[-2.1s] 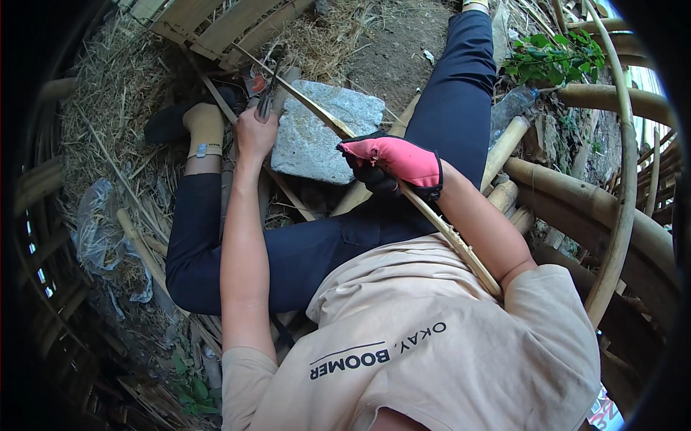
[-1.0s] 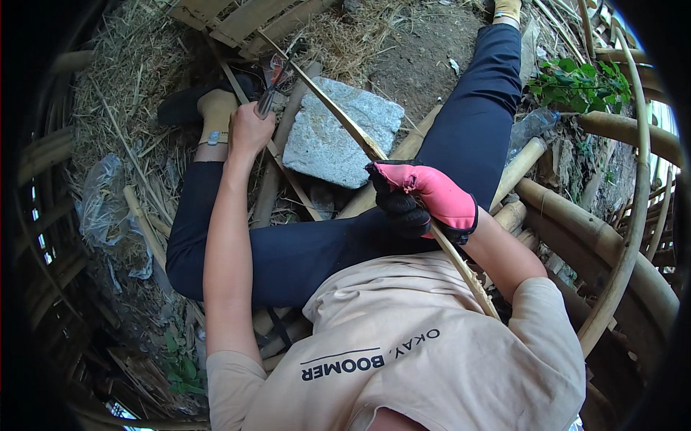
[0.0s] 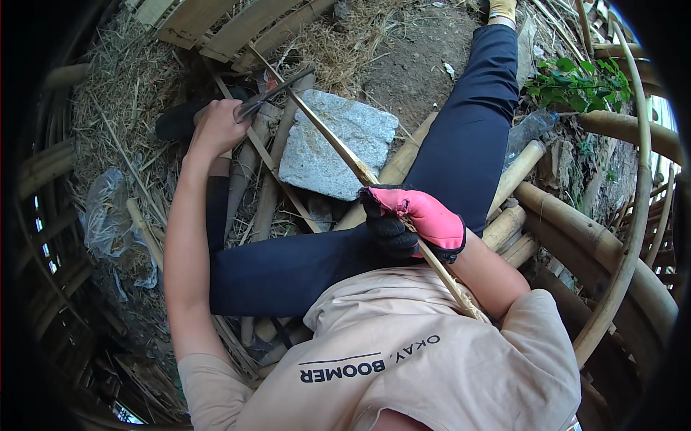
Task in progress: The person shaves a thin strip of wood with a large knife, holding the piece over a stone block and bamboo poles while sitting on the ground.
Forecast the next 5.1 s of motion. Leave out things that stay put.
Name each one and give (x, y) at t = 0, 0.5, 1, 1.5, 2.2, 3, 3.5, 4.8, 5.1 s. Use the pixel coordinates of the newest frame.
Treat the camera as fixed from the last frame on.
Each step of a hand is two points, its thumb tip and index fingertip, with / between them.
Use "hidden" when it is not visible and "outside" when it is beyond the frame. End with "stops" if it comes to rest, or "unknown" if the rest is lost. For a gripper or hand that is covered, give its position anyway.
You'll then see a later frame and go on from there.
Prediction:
large knife: (269, 93) (312, 160) (296, 138) (317, 149) (318, 143) (325, 172) (326, 162) (283, 128) (324, 167)
thin bamboo strip: (365, 175) (355, 174) (354, 176) (358, 171) (359, 172) (361, 176) (361, 178) (357, 184) (357, 186)
left hand: (239, 112)/(232, 115) (285, 179)/(275, 182) (283, 166)/(274, 169) (291, 162)/(285, 166) (297, 155)/(289, 158) (297, 184)/(292, 184) (301, 177)/(291, 181) (259, 156)/(252, 161) (296, 185)/(285, 188)
right hand: (371, 191)/(380, 216) (349, 183)/(356, 217) (344, 193)/(344, 217) (347, 184)/(350, 206) (361, 186)/(346, 195) (362, 197)/(343, 188) (353, 190)/(345, 212) (351, 210)/(346, 202) (351, 208)/(342, 208)

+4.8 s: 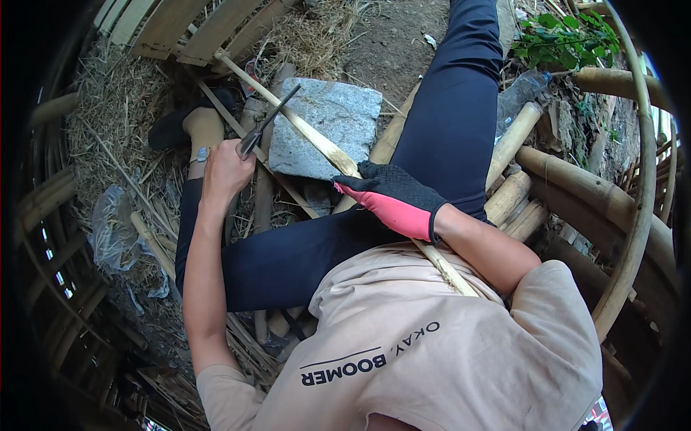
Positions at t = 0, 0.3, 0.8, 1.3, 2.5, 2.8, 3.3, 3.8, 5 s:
large knife: (267, 121) (312, 153) (265, 125) (302, 137) (287, 130) (289, 125) (317, 139) (305, 130) (280, 107)
thin bamboo strip: (344, 164) (344, 166) (342, 164) (347, 162) (345, 158) (344, 155) (347, 151) stops
left hand: (247, 151)/(241, 157) (285, 174)/(275, 179) (250, 154)/(244, 159) (272, 151)/(266, 155) (292, 155)/(275, 159) (293, 163)/(280, 168) (319, 172)/(302, 187) (291, 150)/(281, 159) (274, 132)/(268, 139)
right hand: (340, 190)/(337, 185) (339, 188)/(333, 191) (331, 190)/(340, 191) (342, 179)/(340, 184) (340, 172)/(344, 199) (341, 166)/(339, 195) (346, 164)/(336, 185) (339, 172)/(344, 185) (342, 170)/(339, 177)

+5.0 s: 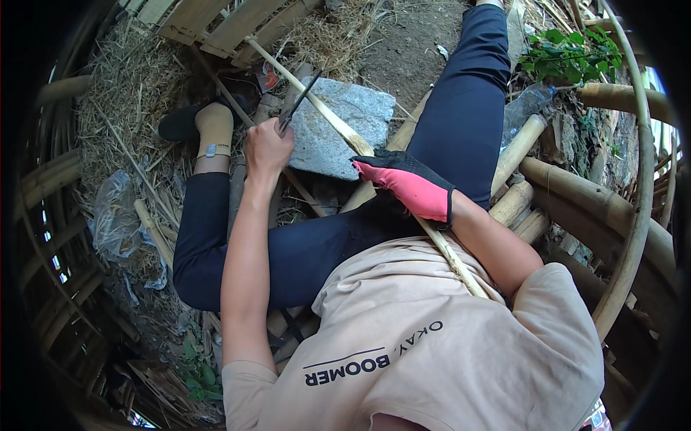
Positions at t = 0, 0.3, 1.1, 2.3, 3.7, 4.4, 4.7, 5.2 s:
large knife: (297, 103) (296, 96) (284, 91) (310, 88) (257, 63) (267, 73) (235, 61) (241, 71)
thin bamboo strip: (362, 148) (361, 146) (360, 147) (367, 139) (369, 129) (364, 139) (361, 145) (361, 143)
left hand: (290, 127)/(283, 134) (288, 116)/(282, 121) (275, 112)/(268, 115) (290, 100)/(281, 104) (256, 78)/(249, 80) (250, 90)/(242, 89) (227, 89)/(221, 88) (244, 82)/(238, 84)
right hand: (356, 166)/(351, 174) (358, 161)/(348, 171) (359, 162)/(348, 178) (377, 149)/(381, 178) (388, 159)/(387, 172) (378, 152)/(379, 181) (372, 163)/(374, 186) (377, 155)/(381, 184)

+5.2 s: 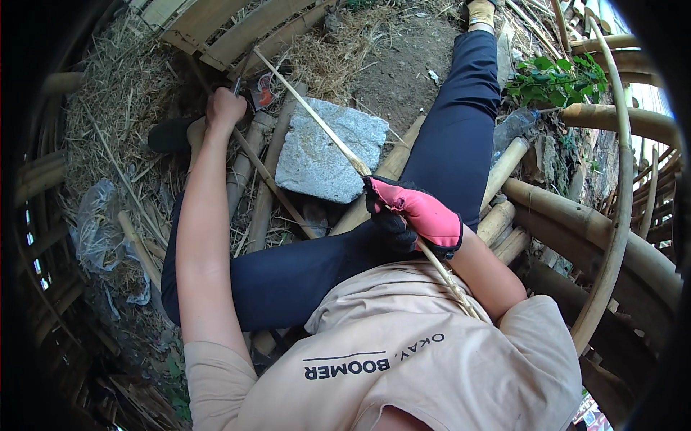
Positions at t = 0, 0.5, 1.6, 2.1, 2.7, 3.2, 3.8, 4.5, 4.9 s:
large knife: (239, 83) (282, 96) (243, 119) (225, 106) (243, 92) (250, 70) (238, 79) (224, 88) (225, 82)
thin bamboo strip: (362, 168) (349, 158) (351, 177) (356, 194) (374, 199) (380, 190) (370, 198) (369, 198) (364, 199)
left hand: (241, 95)/(234, 96) (259, 117)/(255, 113) (248, 132)/(234, 148) (223, 122)/(216, 126) (222, 106)/(218, 102) (222, 95)/(221, 91) (217, 104)/(214, 95) (207, 110)/(201, 108) (216, 103)/(208, 105)
right hand: (377, 180)/(379, 209) (350, 166)/(349, 194) (357, 202)/(366, 169) (372, 225)/(377, 193) (382, 224)/(388, 208) (388, 227)/(380, 213) (374, 226)/(382, 195) (376, 225)/(383, 203) (371, 226)/(377, 201)

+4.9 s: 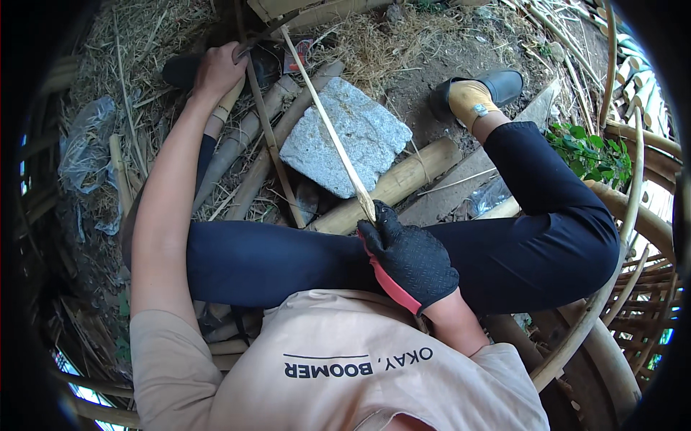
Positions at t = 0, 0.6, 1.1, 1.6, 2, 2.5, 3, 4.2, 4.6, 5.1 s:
large knife: (261, 34) (337, 157) (297, 115) (302, 114) (313, 132) (294, 103) (341, 135) (331, 148) (331, 147) (309, 115)
thin bamboo strip: (366, 203) (363, 187) (362, 181) (360, 181) (359, 183) (358, 176) (366, 177) (363, 183) stops
left hand: (244, 53)/(236, 52) (303, 173)/(288, 175) (282, 143)/(274, 147) (286, 139)/(277, 144) (291, 146)/(280, 150) (284, 136)/(274, 139) (297, 148)/(288, 147) (307, 158)/(296, 157) (306, 145)/(300, 144) (287, 131)/(276, 136)
right hand: (365, 233)/(378, 209) (363, 214)/(380, 189) (362, 214)/(380, 191) (364, 215)/(381, 188) (363, 217)/(381, 190) (366, 219)/(383, 187) (369, 213)/(388, 189) (362, 211)/(376, 196) (368, 213)/(378, 204) (366, 213)/(378, 206)

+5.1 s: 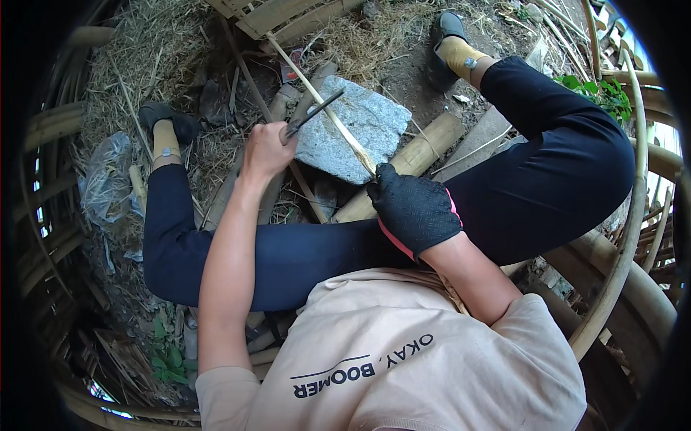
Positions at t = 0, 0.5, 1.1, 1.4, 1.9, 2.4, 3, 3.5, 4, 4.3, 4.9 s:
large knife: (310, 115) (334, 134) (311, 118) (341, 145) (312, 117) (338, 143) (333, 136) (324, 131) (342, 146) (337, 144) (339, 140)
left hand: (293, 133)/(283, 139) (311, 150)/(301, 153) (288, 135)/(278, 140) (313, 152)/(304, 155) (292, 132)/(283, 138) (317, 144)/(306, 149) (306, 140)/(296, 144) (301, 144)/(289, 149) (315, 150)/(304, 152) stops

